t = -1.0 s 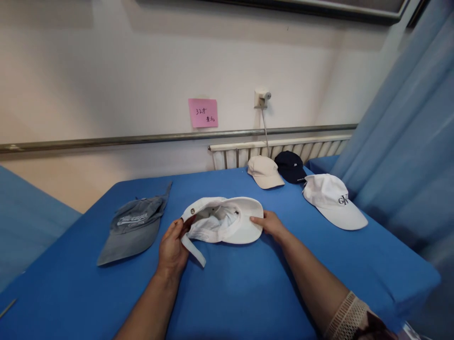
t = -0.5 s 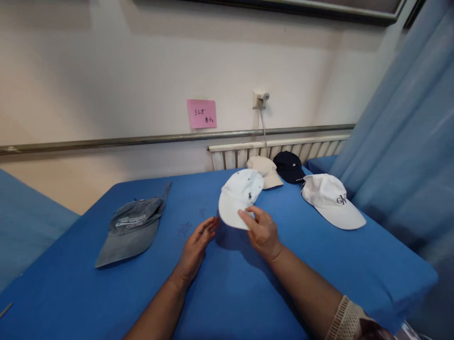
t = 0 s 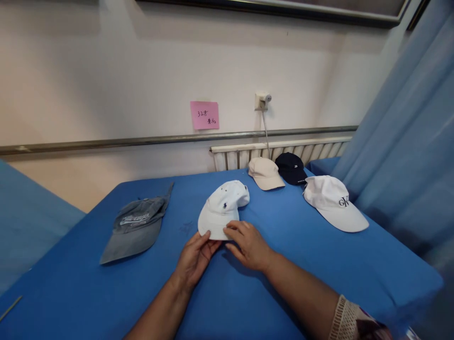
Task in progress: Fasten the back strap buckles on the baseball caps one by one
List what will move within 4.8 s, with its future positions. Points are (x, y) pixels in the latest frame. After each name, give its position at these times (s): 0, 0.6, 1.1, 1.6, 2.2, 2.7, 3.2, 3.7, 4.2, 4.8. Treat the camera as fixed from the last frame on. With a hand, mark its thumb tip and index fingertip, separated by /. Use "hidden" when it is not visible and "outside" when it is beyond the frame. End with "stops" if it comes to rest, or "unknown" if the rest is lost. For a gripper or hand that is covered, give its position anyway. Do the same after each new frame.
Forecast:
light blue baseball cap: (223, 209) (175, 215) (133, 221) stops
white CK logo cap: (334, 202) (334, 202) (334, 202) (334, 202) (330, 195) (251, 200) (233, 208) (238, 207) (237, 209) (242, 208)
right hand: (229, 246)/(223, 233) (234, 245)/(226, 237) (234, 244)/(227, 240) (285, 203)/(292, 192) (334, 203)/(332, 202) (278, 209)/(271, 207) (243, 222)/(242, 228) (233, 222)/(233, 222) (231, 226)/(230, 227) (235, 222)/(232, 225)

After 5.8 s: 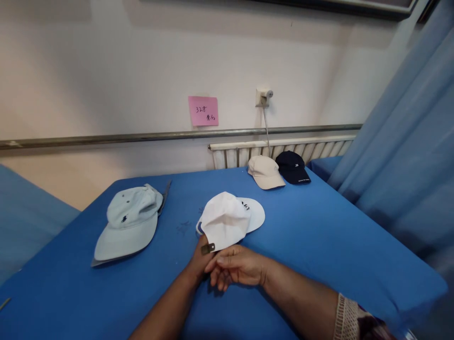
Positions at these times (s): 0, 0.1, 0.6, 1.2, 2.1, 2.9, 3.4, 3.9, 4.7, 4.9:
white CK logo cap: (230, 218) (229, 220) (224, 218) (201, 222) (212, 202) (123, 220) stops
beige baseball cap: (265, 172) (265, 172) (265, 172) (265, 172) (265, 172) (265, 172) (265, 172) (264, 169) (240, 220) (237, 218)
left hand: (224, 236)/(227, 233) (224, 238)/(228, 233) (200, 223)/(212, 220) (169, 220)/(184, 208) (202, 223)/(201, 215) (92, 254)/(90, 242) (206, 229)/(204, 222) (237, 233)/(236, 229) (220, 228)/(224, 220) (214, 224)/(220, 216)
right hand: (218, 259)/(209, 270) (217, 260)/(210, 262) (218, 256)/(214, 253) (242, 218)/(229, 219) (229, 235)/(223, 235) (222, 247)/(219, 246) (263, 202)/(266, 201) (272, 177)/(269, 178) unknown

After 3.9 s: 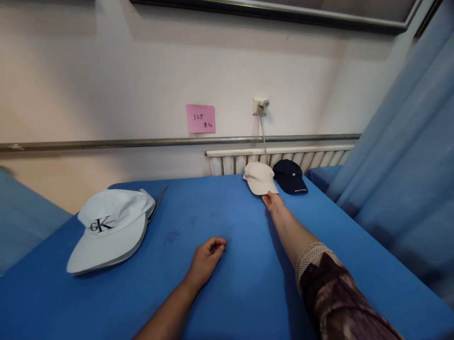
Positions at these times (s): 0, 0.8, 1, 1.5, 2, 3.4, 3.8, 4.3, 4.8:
beige baseball cap: (260, 178) (229, 234) (226, 231) (231, 224) (234, 224) stops
left hand: (225, 247)/(225, 244) (208, 241)/(214, 232) (202, 237)/(210, 228) (206, 244)/(206, 240) (221, 257)/(227, 252) (226, 259)/(220, 264) (219, 251)/(216, 255) (221, 256)/(218, 258) (221, 257)/(220, 251)

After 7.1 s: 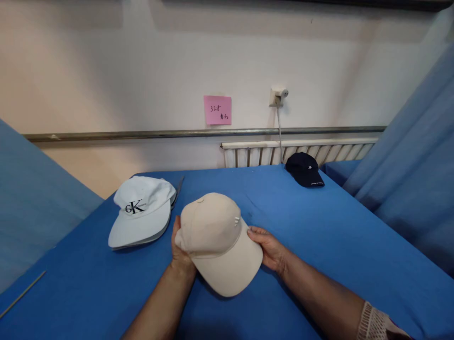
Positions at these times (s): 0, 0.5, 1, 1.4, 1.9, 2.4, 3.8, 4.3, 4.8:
beige baseball cap: (218, 241) (248, 204) (254, 208) (199, 179) (136, 205) stops
navy baseball cap: (304, 169) (304, 169) (304, 169) (304, 169) (304, 169) (304, 169) (247, 210) (261, 205) (260, 206)
left hand: (183, 219)/(199, 213) (239, 229)/(239, 223) (226, 225)/(229, 216) (174, 206)/(174, 197) (125, 230)/(120, 230) (194, 221)/(192, 224) (221, 213)/(226, 207) (234, 217)/(238, 216) (237, 220)/(234, 217)
right hand: (247, 233)/(241, 233) (256, 220)/(254, 212) (282, 201)/(281, 197) (274, 212)/(272, 211) (266, 217)/(265, 214) (273, 203)/(277, 201) unknown

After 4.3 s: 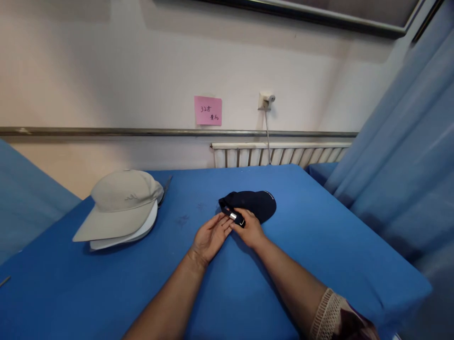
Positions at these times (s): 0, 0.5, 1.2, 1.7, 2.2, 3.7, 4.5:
navy baseball cap: (249, 206) (248, 207) (248, 207) (249, 207) (247, 208) (243, 210) (223, 212)
left hand: (221, 216)/(225, 215) (225, 218)/(222, 216) (228, 220)/(226, 215) (230, 221)/(228, 222) (227, 221)/(225, 220) (219, 219)/(217, 216) (209, 213)/(211, 206)
right hand: (232, 225)/(231, 211) (235, 225)/(236, 213) (234, 226)/(232, 213) (232, 226)/(228, 216) (233, 227)/(228, 217) (225, 242)/(217, 232) (251, 208)/(247, 210)

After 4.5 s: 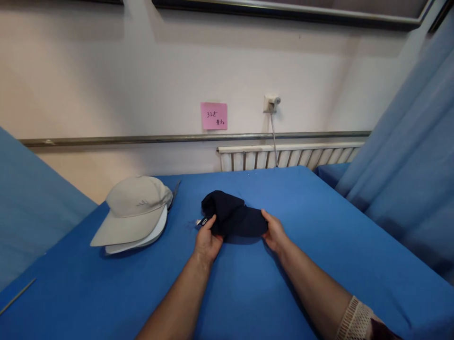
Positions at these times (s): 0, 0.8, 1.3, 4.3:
navy baseball cap: (231, 214) (233, 204) (236, 226) (139, 204)
left hand: (218, 216)/(220, 209) (232, 227)/(231, 220) (211, 240)/(213, 237) (247, 246)/(249, 244)
right hand: (260, 211)/(255, 213) (248, 221)/(246, 218) (254, 218)/(249, 212) unknown

